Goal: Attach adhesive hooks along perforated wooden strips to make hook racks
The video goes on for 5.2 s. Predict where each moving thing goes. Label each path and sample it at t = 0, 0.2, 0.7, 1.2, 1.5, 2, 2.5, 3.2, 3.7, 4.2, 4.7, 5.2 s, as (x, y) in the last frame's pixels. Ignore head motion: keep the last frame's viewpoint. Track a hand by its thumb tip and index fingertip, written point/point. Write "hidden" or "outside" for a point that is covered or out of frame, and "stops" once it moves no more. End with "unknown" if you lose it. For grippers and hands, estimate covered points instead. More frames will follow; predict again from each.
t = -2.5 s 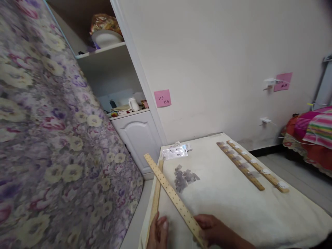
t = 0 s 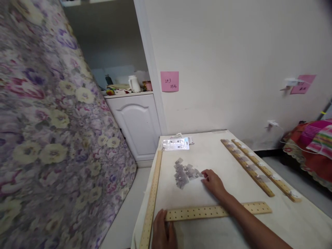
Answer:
clear square adhesive hook: (200, 176) (198, 174) (193, 190) (171, 215) stops
left hand: (169, 222)/(165, 212) (169, 222)/(166, 212) (169, 228)/(167, 216) (168, 244)/(169, 229) outside/(167, 226) outside/(168, 224) stops
right hand: (205, 180)/(203, 175) (204, 175)/(202, 174) (197, 187)/(196, 188) (174, 207)/(171, 206) (173, 208)/(169, 208) (172, 206)/(168, 207) (172, 205)/(167, 206) (173, 208)/(168, 206) (172, 207)/(168, 206) (172, 210)/(168, 206) (171, 215)/(169, 207) (175, 206)/(174, 201)

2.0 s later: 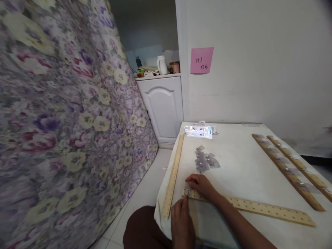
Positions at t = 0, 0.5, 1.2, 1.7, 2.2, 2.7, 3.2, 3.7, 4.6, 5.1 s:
left hand: (183, 216)/(186, 196) (183, 214)/(186, 196) (182, 214)/(186, 196) (182, 215)/(186, 196) (182, 214)/(187, 196) (182, 214)/(187, 196) (182, 214)/(186, 195) (184, 213)/(189, 204) (182, 211)/(189, 202) unknown
right hand: (191, 183)/(186, 182) (190, 182)/(186, 182) (191, 185)/(186, 182) (191, 184)/(187, 182) (190, 186)/(187, 182) (189, 190)/(187, 183) (194, 184)/(193, 179) (238, 209)/(233, 201) (222, 174)/(219, 171) (216, 163)/(217, 162)

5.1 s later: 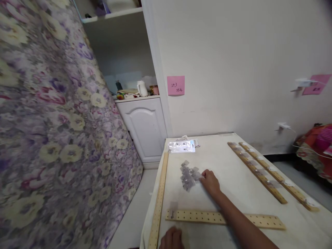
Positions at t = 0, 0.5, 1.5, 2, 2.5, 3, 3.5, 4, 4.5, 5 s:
clear square adhesive hook: (199, 177) (198, 186) (187, 215) stops
right hand: (203, 178)/(203, 177) (203, 183)/(201, 184) (185, 206)/(183, 207) (186, 207)/(184, 208) (186, 207)/(184, 208) (186, 207)/(184, 208) (187, 208)/(184, 207) (186, 211)/(184, 207) (186, 215)/(184, 207) (186, 213)/(185, 205)

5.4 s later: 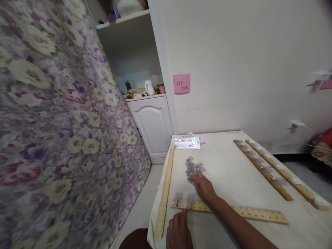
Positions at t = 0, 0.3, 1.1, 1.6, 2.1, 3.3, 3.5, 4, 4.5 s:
clear square adhesive hook: (191, 176) (196, 179) (220, 185) (211, 200) (210, 210) (212, 210) (210, 207) (206, 205) (205, 205)
clear square adhesive hook: hidden (197, 175) (211, 182) stops
clear square adhesive hook: hidden (193, 179) (206, 188) stops
left hand: (180, 231)/(186, 211) (180, 231)/(186, 211) (189, 229)/(191, 217) (215, 208)/(211, 202) (210, 210)/(209, 213) (212, 213)/(215, 221) (214, 215)/(214, 220) (214, 218)/(212, 216) (214, 218)/(212, 217)
right hand: (196, 183)/(190, 181) (198, 183)/(194, 183) (219, 178)/(218, 181) (216, 198)/(215, 201) (216, 209)/(210, 203) (214, 203)/(209, 200) (210, 202)/(205, 199) (204, 197)/(198, 198) (203, 197)/(197, 198)

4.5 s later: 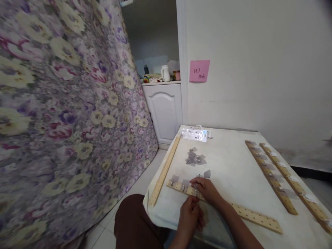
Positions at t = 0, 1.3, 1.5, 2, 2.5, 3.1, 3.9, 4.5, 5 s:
left hand: (201, 204)/(199, 202) (201, 203)/(199, 203) (200, 204)/(200, 204) (192, 210)/(195, 196) (193, 210)/(195, 195) (192, 211)/(194, 194) (191, 210)/(195, 197) (191, 210)/(194, 197) (192, 205)/(194, 194)
right hand: (195, 184)/(190, 183) (195, 184)/(190, 183) (195, 184)/(190, 183) (195, 184)/(190, 183) (195, 187)/(191, 184) (196, 189)/(192, 183) (206, 181)/(203, 179) (202, 183)/(203, 179) (199, 182)/(203, 177)

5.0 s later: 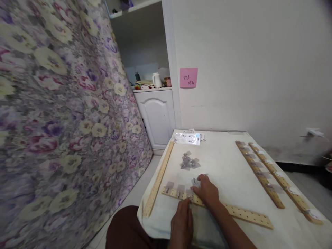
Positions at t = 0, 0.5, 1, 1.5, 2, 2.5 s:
clear square adhesive hook: (195, 182) (195, 182) (195, 181) (207, 183) (219, 186) (219, 186)
right hand: (195, 187)/(198, 181) (195, 186)/(198, 182) (195, 185)/(194, 177) (209, 179)/(207, 179) (195, 190)/(189, 188) (196, 191)/(191, 189)

